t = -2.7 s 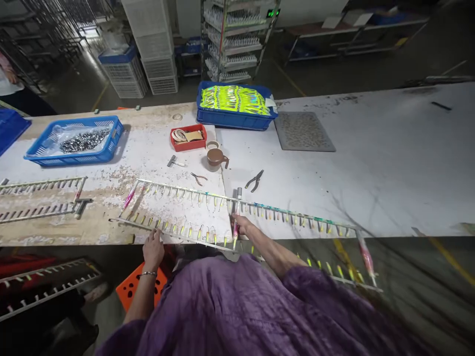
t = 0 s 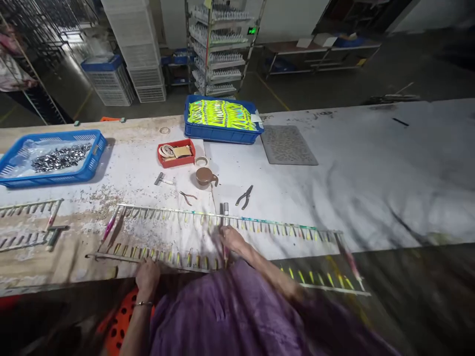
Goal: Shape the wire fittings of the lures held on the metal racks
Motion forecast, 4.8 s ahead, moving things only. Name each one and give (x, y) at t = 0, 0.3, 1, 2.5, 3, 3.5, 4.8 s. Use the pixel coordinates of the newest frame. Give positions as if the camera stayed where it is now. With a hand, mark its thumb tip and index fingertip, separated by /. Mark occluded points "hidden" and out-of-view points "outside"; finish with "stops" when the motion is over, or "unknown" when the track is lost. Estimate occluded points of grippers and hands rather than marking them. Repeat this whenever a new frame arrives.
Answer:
long metal rack with yellow lures: (224, 242) (228, 244) (225, 241) (225, 238) (226, 243) (232, 243) (209, 252)
left hand: (154, 261)/(154, 264) (176, 246)/(175, 244) (203, 224)/(205, 227) (188, 231)/(191, 234) unknown

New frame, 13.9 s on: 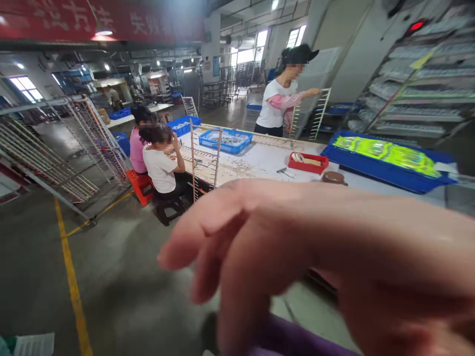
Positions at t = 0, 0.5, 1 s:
bare metal rack with prongs: (206, 166) (206, 166) (203, 154)

